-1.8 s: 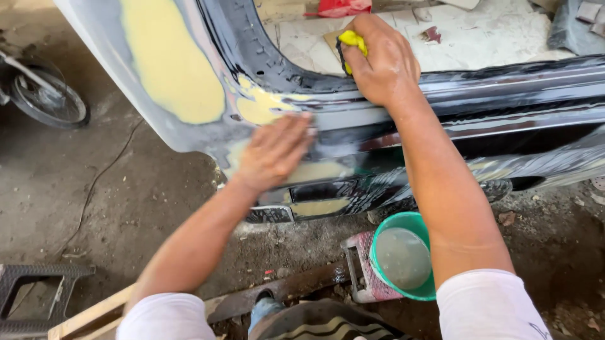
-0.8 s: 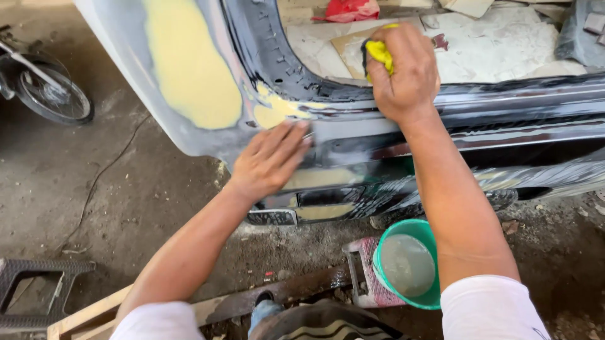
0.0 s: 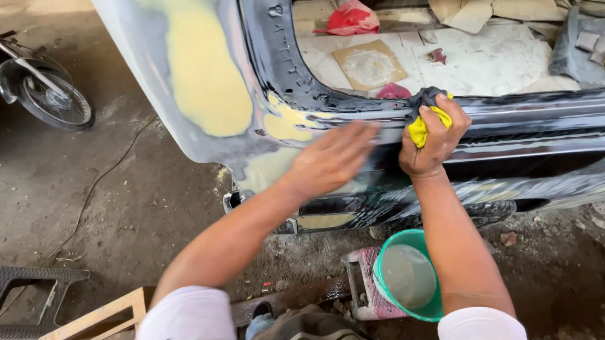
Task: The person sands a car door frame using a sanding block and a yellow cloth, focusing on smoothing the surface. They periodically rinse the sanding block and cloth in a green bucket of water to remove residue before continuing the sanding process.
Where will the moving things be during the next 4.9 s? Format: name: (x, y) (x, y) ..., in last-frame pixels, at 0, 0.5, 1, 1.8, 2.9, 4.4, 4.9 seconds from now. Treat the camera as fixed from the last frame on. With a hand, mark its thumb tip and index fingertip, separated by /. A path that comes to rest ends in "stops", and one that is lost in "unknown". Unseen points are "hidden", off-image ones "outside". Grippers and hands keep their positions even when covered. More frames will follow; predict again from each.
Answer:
yellow and dark gray cloth: (426, 115) (428, 115) (425, 116) (429, 121) (332, 138) (321, 146) (319, 143)
dark gray sanding block: hidden hidden (390, 135) (320, 138) (246, 141) (258, 110) (246, 53)
left hand: (349, 162)/(363, 138) (357, 160)/(371, 139) (359, 161)/(370, 139) (315, 162)/(325, 144) (237, 158)/(245, 146) (265, 134)/(269, 114) (255, 83)/(250, 48)
right hand: (404, 128)/(423, 110) (406, 132)/(425, 112) (403, 133)/(420, 114) (405, 133)/(423, 118) (318, 148)/(318, 136) (313, 164)/(308, 147) (312, 160)/(307, 146)

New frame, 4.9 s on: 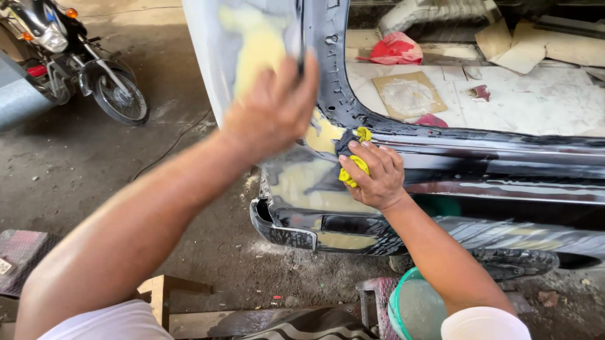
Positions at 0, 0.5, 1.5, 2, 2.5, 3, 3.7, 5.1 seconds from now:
dark gray sanding block: (299, 64) hidden hidden (323, 61) (314, 7) (298, 118) (308, 100) (307, 50)
left hand: (302, 91)/(302, 61) (314, 109)/(317, 79) (317, 115)/(320, 83) (316, 101)/(322, 67) (317, 69)/(319, 31) (290, 124)/(302, 109) (299, 114)/(310, 94) (303, 91)/(314, 70)
right hand: (342, 173)/(340, 158) (334, 172)/(336, 150) (334, 169)/(338, 150) (333, 169)/(337, 148) (333, 167)/(337, 148) (333, 167)/(335, 148) stops

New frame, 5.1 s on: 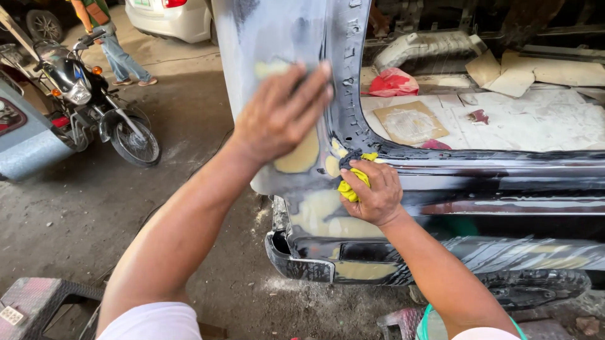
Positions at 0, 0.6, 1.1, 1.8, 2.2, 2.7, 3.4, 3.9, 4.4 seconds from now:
dark gray sanding block: (316, 80) (312, 143) (317, 154) (314, 106) (306, 123) (308, 151) (302, 89) (295, 138) (291, 155)
left hand: (314, 118)/(323, 97) (316, 149)/(322, 132) (320, 157)/(322, 144) (309, 123)/(319, 103) (314, 125)/(320, 107) (310, 152)/(318, 140) (307, 121)/(315, 101) (298, 146)/(306, 134) (291, 168)/(298, 159)

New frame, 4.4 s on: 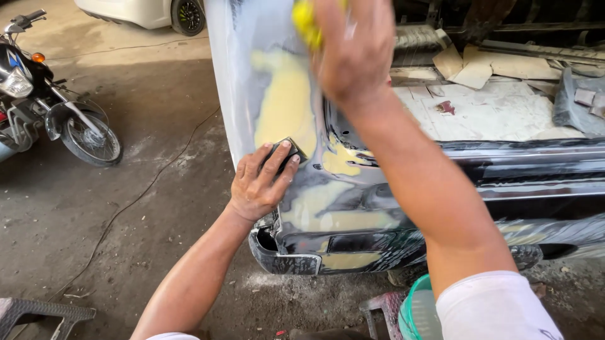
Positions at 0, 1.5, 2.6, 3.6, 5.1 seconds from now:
dark gray sanding block: (287, 153) (308, 70) (315, 159) (307, 72) (295, 168)
left hand: (287, 167)/(295, 158) (305, 109)/(314, 90) (314, 166)/(324, 154) (304, 110)/(315, 97) (294, 182)/(303, 173)

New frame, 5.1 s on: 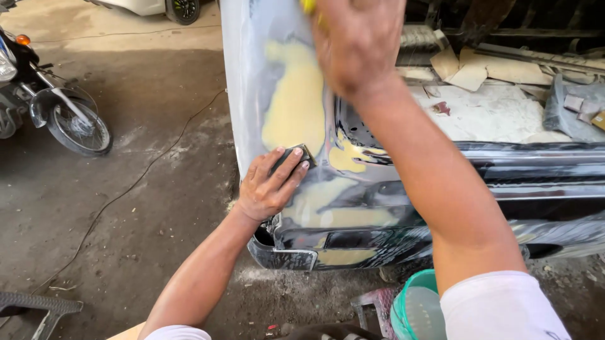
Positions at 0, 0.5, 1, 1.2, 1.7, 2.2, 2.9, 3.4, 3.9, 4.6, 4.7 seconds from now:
yellow and dark gray cloth: hidden (374, 184) (376, 202) (377, 214) (365, 217) (358, 227) (312, 92) (326, 72) (330, 62) (334, 71) (335, 70)
dark gray sanding block: (295, 160) (320, 166) (358, 189) (365, 194) (359, 190) (351, 203) (379, 164) (371, 164) (347, 158) (364, 163) (350, 158)
left hand: (294, 174)/(303, 165) (327, 180)/(328, 163) (344, 186)/(354, 181) (349, 186)/(356, 188) (370, 222)/(356, 193) (367, 238)/(357, 202) (316, 119)/(329, 84) (321, 99)/(346, 66) (329, 95)/(354, 66) (332, 95)/(361, 73) (333, 96)/(361, 73)

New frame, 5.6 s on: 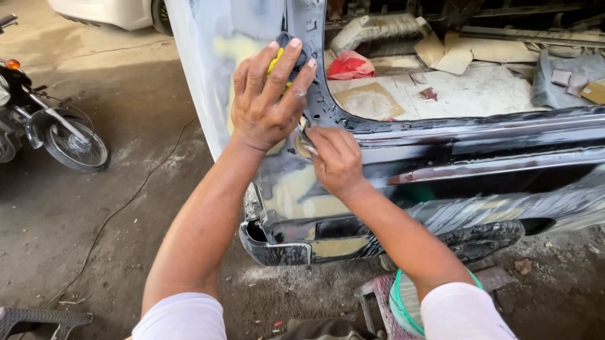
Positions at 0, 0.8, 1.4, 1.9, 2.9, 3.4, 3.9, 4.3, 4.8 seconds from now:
yellow and dark gray cloth: (285, 59) (284, 60) (283, 64) (282, 61) (279, 66) (279, 66) (278, 65) stops
dark gray sanding block: (307, 138) (304, 136) (319, 144) (336, 157) (341, 151) (322, 145) (302, 130) (298, 131) (295, 137)
left hand: (293, 87)/(310, 62) (290, 86)/(309, 62) (290, 87)/(309, 65) (290, 87)/(307, 64) (290, 94)/(306, 69) (289, 94)/(305, 68) (293, 94)/(301, 68) (290, 89)/(286, 62) (291, 90)/(290, 63)
right hand: (324, 152)/(314, 135) (318, 150)/(308, 131) (332, 150)/(320, 134) (340, 172)/(326, 159) (342, 175)/(328, 164) (329, 171)/(312, 156) (317, 162)/(299, 147) (313, 156)/(298, 142) (312, 150)/(300, 136)

